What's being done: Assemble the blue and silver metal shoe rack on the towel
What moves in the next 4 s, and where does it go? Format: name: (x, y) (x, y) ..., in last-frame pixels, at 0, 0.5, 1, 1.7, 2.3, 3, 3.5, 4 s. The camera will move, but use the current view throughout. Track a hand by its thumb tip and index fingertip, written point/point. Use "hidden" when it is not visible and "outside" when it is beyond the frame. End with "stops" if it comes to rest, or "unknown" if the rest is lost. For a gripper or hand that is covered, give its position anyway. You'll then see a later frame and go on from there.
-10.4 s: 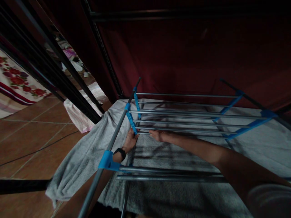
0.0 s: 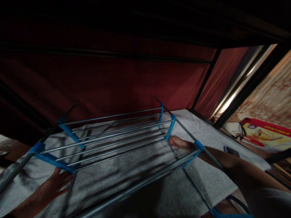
blue and silver metal shoe rack: hidden (127, 157) (131, 159) (134, 164) (132, 167) (131, 169) stops

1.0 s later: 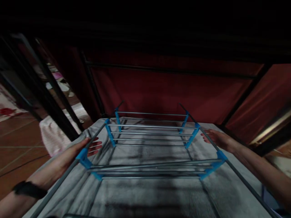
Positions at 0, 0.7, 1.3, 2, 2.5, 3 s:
blue and silver metal shoe rack: (151, 151) (153, 155) (152, 157) stops
left hand: (91, 142)/(96, 142) (90, 147)/(98, 150) (88, 150)/(97, 151) (90, 151)/(95, 153) (88, 151)/(95, 153) (86, 151)/(95, 153)
right hand: (208, 132)/(203, 132) (156, 171)/(148, 165) (155, 165)/(142, 162) (142, 165)/(133, 156) (82, 172)/(87, 162) (85, 165)/(89, 162)

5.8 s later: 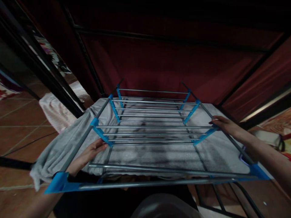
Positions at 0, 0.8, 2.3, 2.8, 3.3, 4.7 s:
blue and silver metal shoe rack: (154, 134) (153, 124) (155, 126) (153, 126) (152, 127) (150, 125)
silver metal rod: (161, 171) (161, 171) (161, 171) (161, 171) (163, 147) (160, 150)
left hand: (108, 146)/(109, 140) (109, 129)/(108, 130) (104, 132)/(104, 130) (87, 147)/(92, 145) (69, 141)/(92, 139) (86, 136)/(87, 138)
right hand: (212, 119)/(211, 118) (202, 107)/(204, 111) unknown

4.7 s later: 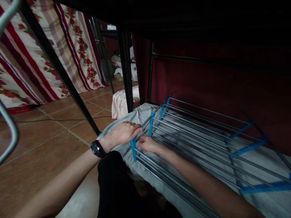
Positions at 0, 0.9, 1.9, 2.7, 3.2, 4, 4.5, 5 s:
left hand: (143, 130)/(141, 132) (139, 127)/(139, 135) (140, 132)/(144, 137) stops
right hand: (139, 145)/(136, 141) (137, 149)/(135, 149) (132, 144)/(135, 142) (130, 144)/(136, 142) (136, 145)/(138, 142) (138, 149)/(137, 147) unknown

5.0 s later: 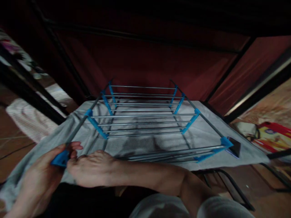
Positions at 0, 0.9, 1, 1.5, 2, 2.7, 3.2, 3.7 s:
blue and silver metal shoe rack: (145, 126) (140, 132) (140, 132) (139, 131) (143, 131) (148, 128) stops
right hand: (76, 172)/(72, 164) (70, 168)/(77, 162) (68, 169)/(76, 162) (70, 168)/(79, 162) (68, 170)/(77, 164) (67, 168)/(74, 163) unknown

